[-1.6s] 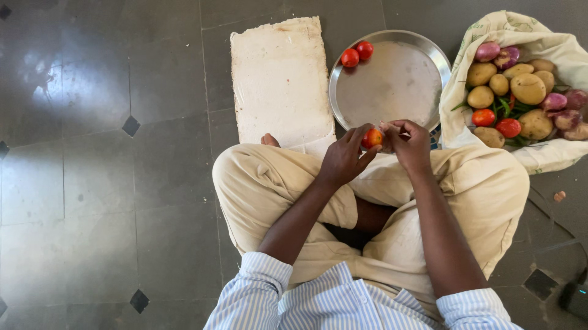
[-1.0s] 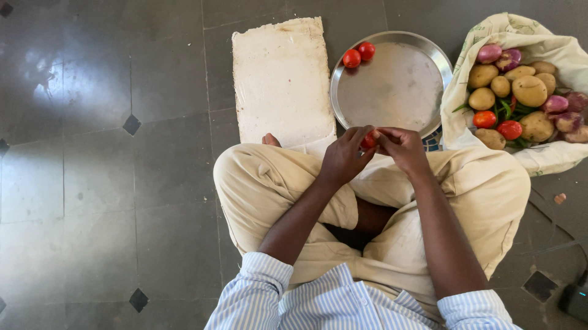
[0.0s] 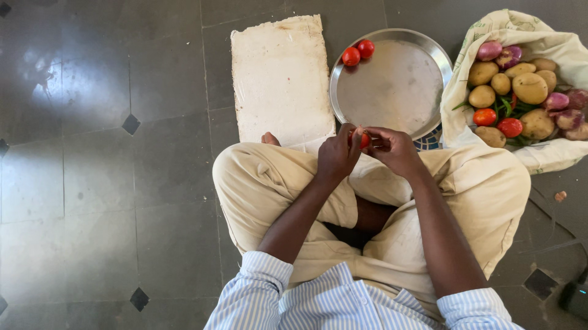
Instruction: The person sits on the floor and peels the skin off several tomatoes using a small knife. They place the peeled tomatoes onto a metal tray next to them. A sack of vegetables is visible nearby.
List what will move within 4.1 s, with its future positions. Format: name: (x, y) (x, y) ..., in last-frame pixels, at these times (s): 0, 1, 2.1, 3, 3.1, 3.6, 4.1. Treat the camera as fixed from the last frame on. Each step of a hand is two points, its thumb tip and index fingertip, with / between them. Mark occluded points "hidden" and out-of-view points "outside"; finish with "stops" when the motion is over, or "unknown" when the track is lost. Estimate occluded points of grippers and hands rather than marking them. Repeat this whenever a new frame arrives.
right hand: (366, 150)/(361, 130) (368, 147)/(364, 131) (367, 144)/(372, 139) (367, 144)/(367, 137) (367, 147)/(366, 137) (368, 142)/(369, 139) (367, 143)/(370, 140)

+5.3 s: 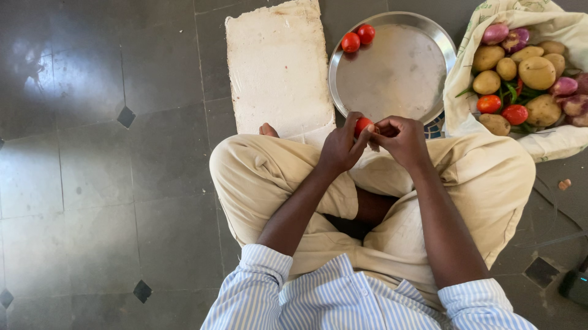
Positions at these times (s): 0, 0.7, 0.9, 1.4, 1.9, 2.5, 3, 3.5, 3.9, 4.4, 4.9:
small knife: (374, 140) (375, 140) (378, 137) hidden hidden (378, 125) (367, 140) (372, 142) (372, 145) (373, 149) (380, 145)
left hand: (371, 128)/(363, 119) (375, 130)/(366, 116) (377, 140)/(366, 109) (370, 123)/(354, 117) (362, 123)/(359, 134) (363, 123)/(359, 118) (364, 122)/(359, 123) (363, 120)/(360, 132) (355, 118)/(360, 137) (374, 133)/(357, 122) (371, 136)/(371, 115)
right hand: (368, 131)/(372, 130) (370, 130)/(373, 126) (371, 130)/(379, 121) (372, 129)/(368, 112) (372, 131)/(367, 124) (380, 125)/(374, 118) (370, 132)/(366, 116) (374, 125)/(372, 118) (371, 131)/(367, 118) (374, 138)/(371, 125) (375, 135)/(373, 128)

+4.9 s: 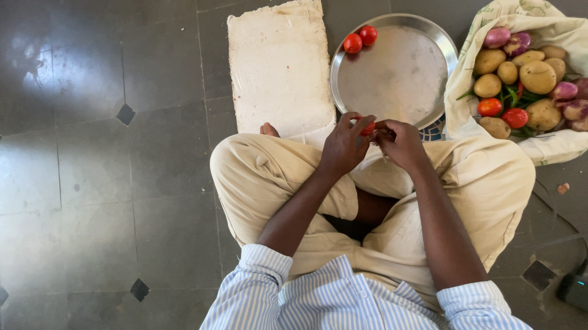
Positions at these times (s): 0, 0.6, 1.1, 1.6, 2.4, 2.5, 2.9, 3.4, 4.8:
red tomato: (367, 127) (371, 131) (371, 130) (369, 128) (368, 127) (366, 125) (343, 93) (334, 65) (343, 61)
small knife: (380, 147) hidden hidden hidden hidden hidden hidden (351, 78) (473, 109)
left hand: (371, 137)/(372, 117) (370, 145)/(368, 117) (371, 145)/(366, 114) (370, 142)/(366, 116) (363, 133)/(362, 119) (358, 130)/(358, 117) (360, 141)/(347, 132) (365, 153)/(352, 142) (370, 151)/(358, 142)
right hand: (375, 136)/(373, 129) (367, 140)/(374, 128) (367, 137)/(376, 129) (366, 136)/(375, 130) (367, 135)/(373, 134) (367, 133)/(373, 132) (340, 105)/(352, 96) (340, 82)/(351, 73) (468, 99)/(500, 90)

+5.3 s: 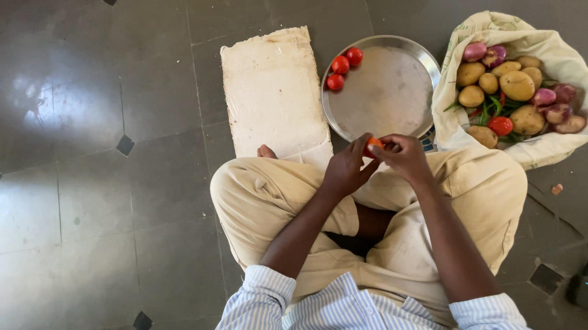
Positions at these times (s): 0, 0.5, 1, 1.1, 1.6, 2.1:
small knife: (427, 133) (386, 147) hidden hidden hidden hidden
right hand: (373, 146)/(377, 143) (389, 138)/(385, 130) (369, 148)/(365, 136) (369, 149)/(366, 138) (372, 149)/(371, 142) (371, 149)/(372, 145)

